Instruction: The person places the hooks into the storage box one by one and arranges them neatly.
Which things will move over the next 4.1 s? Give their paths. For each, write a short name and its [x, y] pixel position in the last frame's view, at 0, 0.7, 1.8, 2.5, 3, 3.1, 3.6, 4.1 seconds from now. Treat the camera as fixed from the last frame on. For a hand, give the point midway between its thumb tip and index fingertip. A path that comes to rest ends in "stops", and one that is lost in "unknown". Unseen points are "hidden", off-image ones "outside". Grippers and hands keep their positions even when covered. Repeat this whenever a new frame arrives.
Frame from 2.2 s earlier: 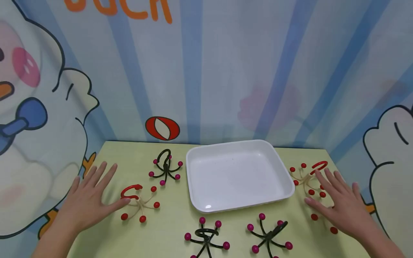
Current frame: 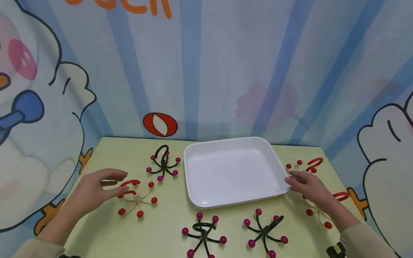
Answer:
beige and red multi-prong hook: [137, 197] [137, 198] [138, 194] [159, 174] [184, 162] [187, 161] [200, 157] [206, 158]
left hand: [135, 178] [135, 181] [136, 176] [156, 154] [181, 142] [184, 141] [197, 138] [204, 140]

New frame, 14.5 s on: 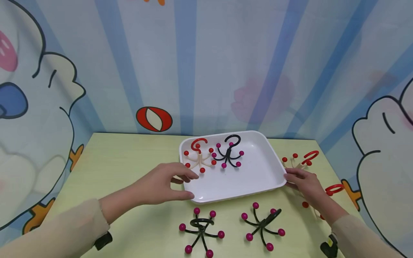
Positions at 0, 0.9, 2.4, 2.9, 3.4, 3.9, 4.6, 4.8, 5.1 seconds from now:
black hook with magenta beads: [201, 229] [201, 229] [208, 228] [223, 204] [242, 179] [254, 162] [259, 148] [260, 145] [261, 142]
left hand: [197, 183] [201, 212] [208, 209] [224, 183] [244, 158] [256, 142] [260, 131] [260, 128] [262, 125]

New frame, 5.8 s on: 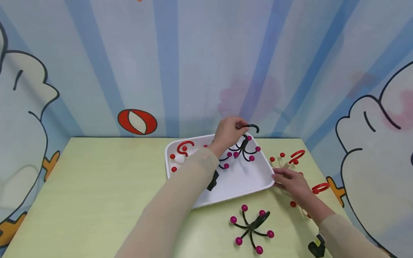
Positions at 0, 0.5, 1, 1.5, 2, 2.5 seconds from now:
black hook with magenta beads: [244, 145] [242, 148] [240, 149] stops
left hand: [245, 128] [245, 132] [246, 135] [245, 137] [243, 135] [233, 136]

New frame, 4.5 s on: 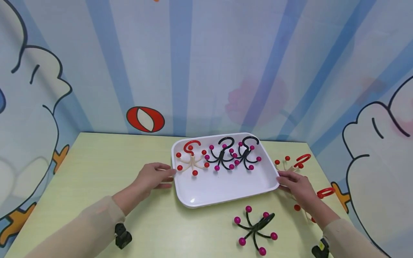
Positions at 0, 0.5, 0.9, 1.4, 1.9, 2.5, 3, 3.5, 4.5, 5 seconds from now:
black hook with magenta beads: [256, 228] [256, 228] [256, 228] [256, 228] [256, 228] [256, 228] [256, 227] [256, 228] [241, 197] [221, 182]
right hand: [270, 172] [271, 171] [277, 171] [269, 172] [262, 194] [262, 207] [261, 208] [259, 207] [248, 179] [227, 164]

